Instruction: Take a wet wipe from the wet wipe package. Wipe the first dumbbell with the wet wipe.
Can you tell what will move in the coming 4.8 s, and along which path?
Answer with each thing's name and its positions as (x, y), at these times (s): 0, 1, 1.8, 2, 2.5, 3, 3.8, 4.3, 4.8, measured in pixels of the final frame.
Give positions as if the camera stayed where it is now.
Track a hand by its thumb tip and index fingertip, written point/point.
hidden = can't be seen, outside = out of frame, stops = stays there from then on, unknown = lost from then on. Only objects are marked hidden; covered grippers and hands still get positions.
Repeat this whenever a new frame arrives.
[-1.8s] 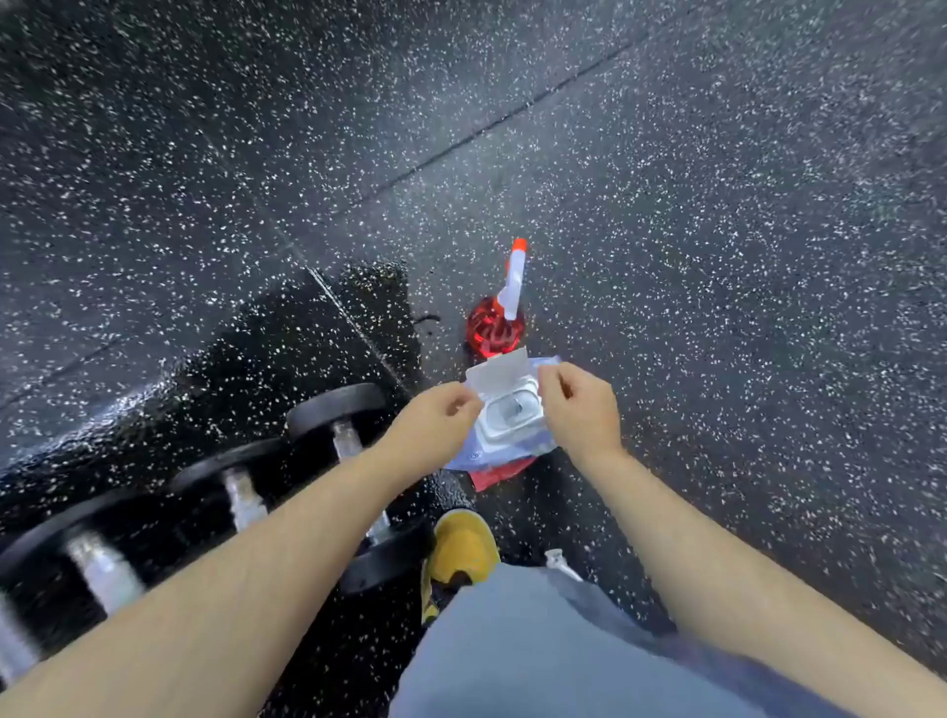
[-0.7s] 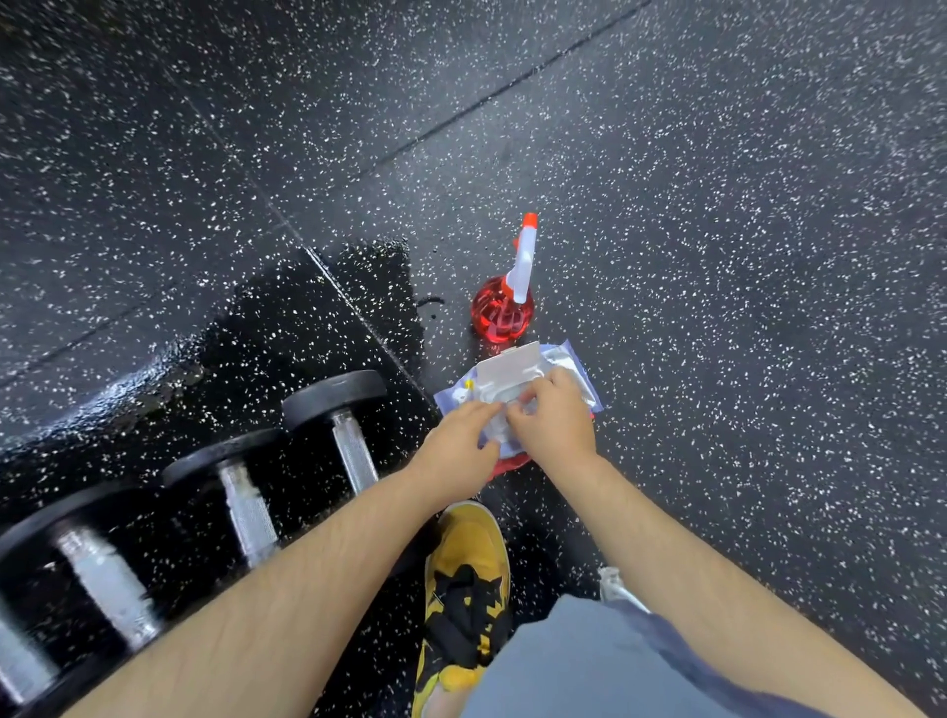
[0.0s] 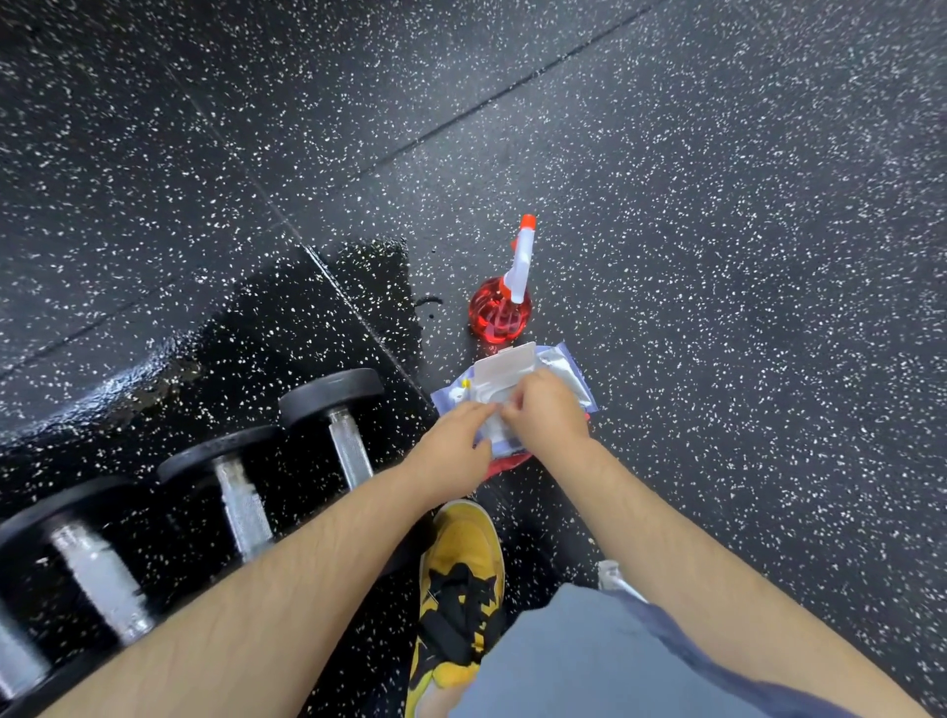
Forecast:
white wet wipe: hidden hidden hidden hidden (520, 397) (471, 332) (309, 402) (270, 441) (287, 432)
left hand: (480, 441)/(491, 403) (482, 434)/(495, 400) (486, 428)/(493, 398) (486, 428)/(495, 401) (485, 431)/(492, 405) (493, 352)/(496, 344) (302, 386)/(307, 379) (250, 419)/(258, 409) (260, 421)/(252, 430)
right hand: (514, 400)/(522, 406) (517, 400)/(533, 418) (513, 399)/(524, 409) (522, 401)/(516, 403) (553, 389)/(546, 396) (503, 345)/(505, 358) (317, 374)/(321, 384) (273, 426)/(267, 411) (347, 412)/(316, 418)

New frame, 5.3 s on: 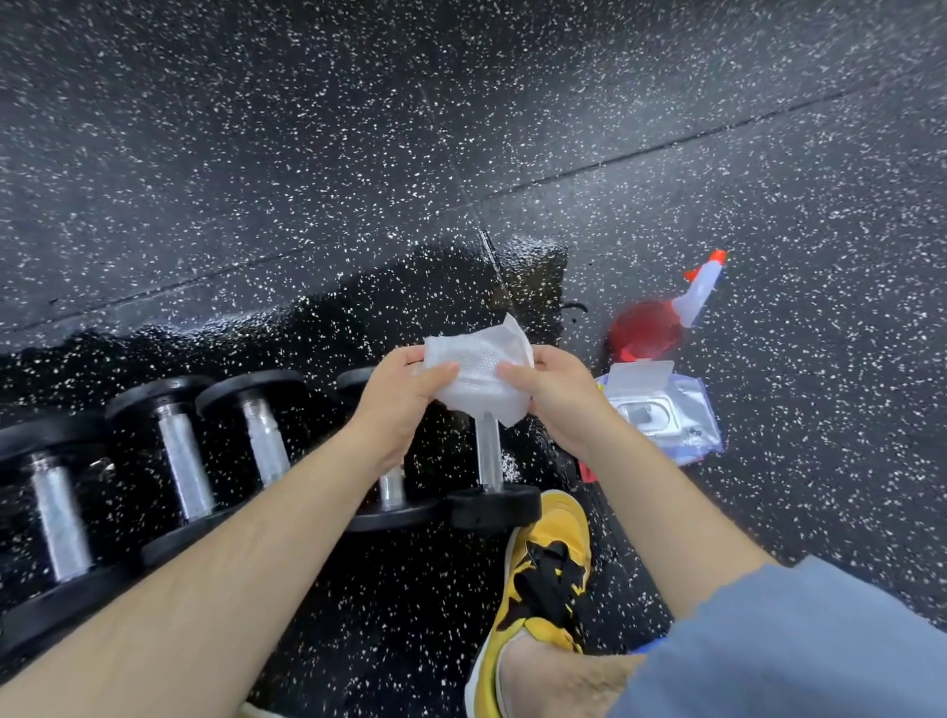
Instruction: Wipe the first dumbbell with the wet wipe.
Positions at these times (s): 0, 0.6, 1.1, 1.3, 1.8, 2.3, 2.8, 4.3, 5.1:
white wet wipe: (481, 370) (477, 382) (479, 415) (492, 416) (493, 452) (489, 412) (482, 404) (469, 399) (473, 408)
left hand: (455, 366)/(454, 359) (465, 346)/(475, 351) (467, 392)/(454, 350) (470, 415)/(478, 387) (464, 446)/(493, 435) (456, 403)/(470, 395) (464, 370)/(458, 336) (457, 370)/(455, 336) (452, 369)/(454, 342)
right hand: (502, 368)/(502, 365) (505, 350)/(502, 365) (488, 409)/(476, 398) (510, 424)/(496, 411) (500, 441)/(504, 417) (507, 408)/(505, 400) (500, 388)/(498, 410) (486, 409)/(479, 397) (493, 404)/(489, 405)

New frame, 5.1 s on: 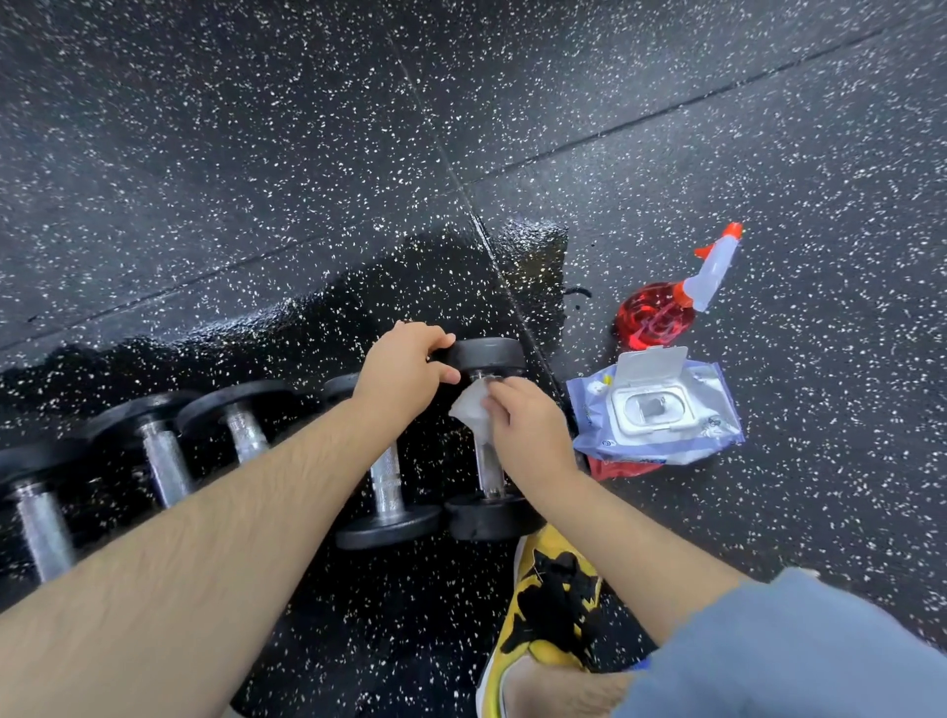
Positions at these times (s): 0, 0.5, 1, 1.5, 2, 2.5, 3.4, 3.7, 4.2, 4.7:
white wet wipe: (472, 409) (491, 409) (492, 395) (458, 373) (458, 371) (468, 375) (479, 407) (475, 372) (478, 377) (468, 395)
small black dumbbell with chrome handle: (487, 441) (492, 437) (495, 423) (477, 403) (480, 402) (484, 400) (481, 400) (485, 401) (481, 400) (490, 401)
left hand: (447, 369)/(447, 340) (458, 362)/(460, 335) (460, 348)/(471, 329) (435, 334)/(440, 305) (448, 335)/(447, 308) (457, 332)/(453, 312) (451, 333)/(447, 312) (459, 333)/(453, 313) (456, 337)/(453, 313) (473, 332)/(472, 299)
right hand: (492, 404)/(488, 404) (502, 393)/(490, 387) (502, 385)/(491, 377) (474, 359)/(478, 381) (474, 384)/(472, 383) (482, 373)/(481, 380) (505, 409)/(490, 399) (492, 377)/(475, 370) (497, 371)/(484, 366) (476, 417)/(477, 415)

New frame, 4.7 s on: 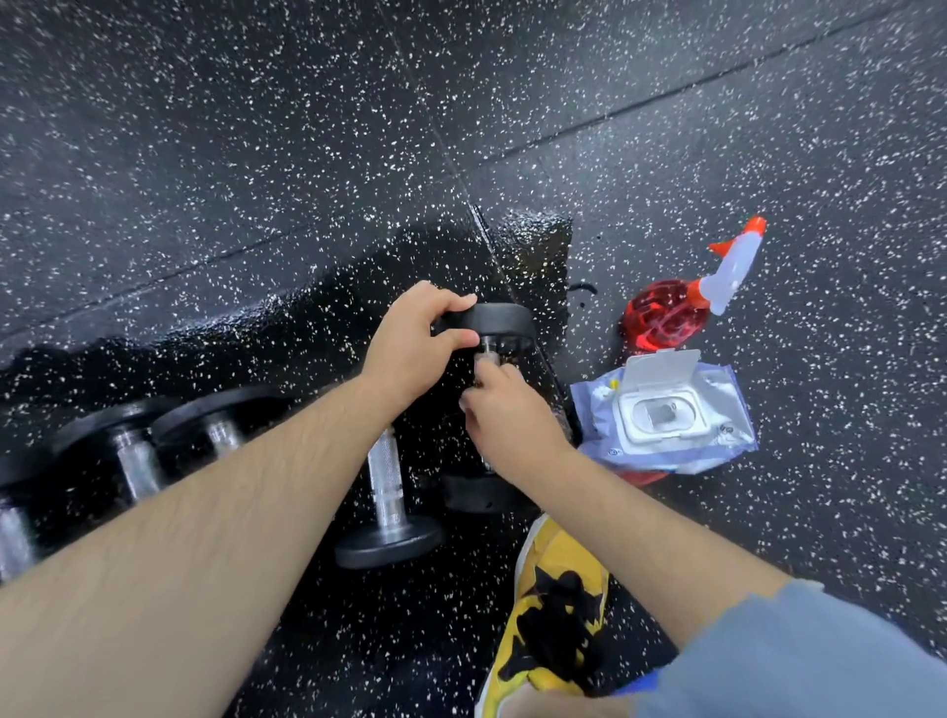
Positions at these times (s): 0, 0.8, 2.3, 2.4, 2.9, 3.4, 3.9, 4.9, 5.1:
white wet wipe: (466, 401) (484, 399) (500, 390) (501, 388) (493, 414) (479, 380) (488, 390) (505, 410) (507, 376)
right hand: (475, 425)/(476, 423) (516, 403)/(495, 397) (507, 387)/(499, 382) (504, 386)/(496, 385) (495, 410)/(486, 407) (489, 381)/(484, 381) (484, 411)/(476, 411) (501, 409)/(504, 419) (506, 367)/(512, 376)

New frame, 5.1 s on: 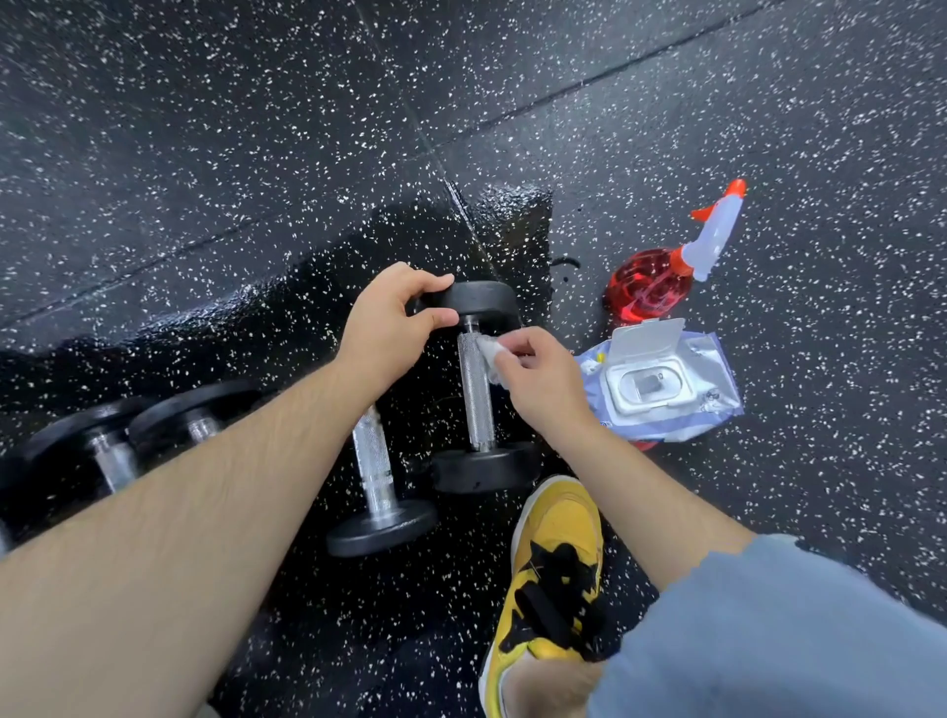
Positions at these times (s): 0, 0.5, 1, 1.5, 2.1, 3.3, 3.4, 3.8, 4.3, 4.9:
white wet wipe: (493, 355) (490, 412) (486, 391) (474, 397) hidden (492, 395) (490, 400) (500, 417) (480, 396) (469, 424)
right hand: (491, 346)/(497, 355) (494, 406)/(499, 407) (490, 396)/(493, 393) (481, 400)/(468, 391) (470, 398)/(460, 399) (501, 390)/(498, 390) (487, 403)/(498, 403) (501, 422)/(507, 419) (481, 401)/(482, 393) (486, 440)/(472, 446)

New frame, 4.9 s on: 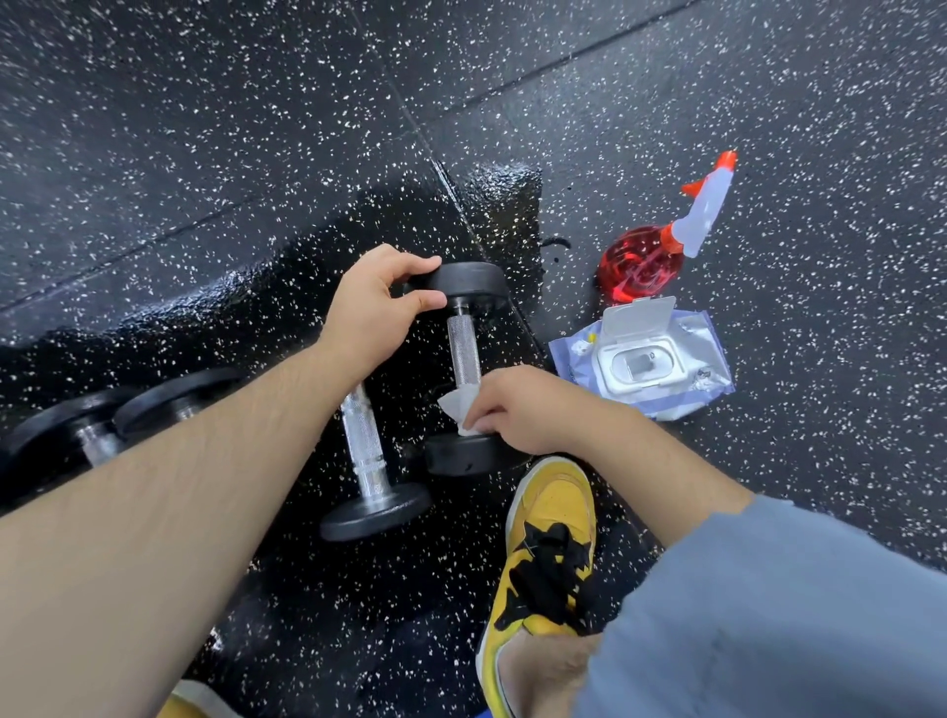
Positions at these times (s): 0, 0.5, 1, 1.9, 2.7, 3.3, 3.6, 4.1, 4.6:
white wet wipe: (460, 407) (469, 404) (465, 412) (443, 397) (472, 353) (484, 403) (489, 392) (466, 320) (471, 318)
right hand: (478, 422)/(464, 429) (482, 423)/(482, 429) (465, 427)/(468, 426) (447, 418)/(454, 408) (465, 361)/(474, 378) (485, 415)/(500, 422) (485, 397)/(496, 407) (469, 321)/(486, 320) (480, 320)/(485, 332)

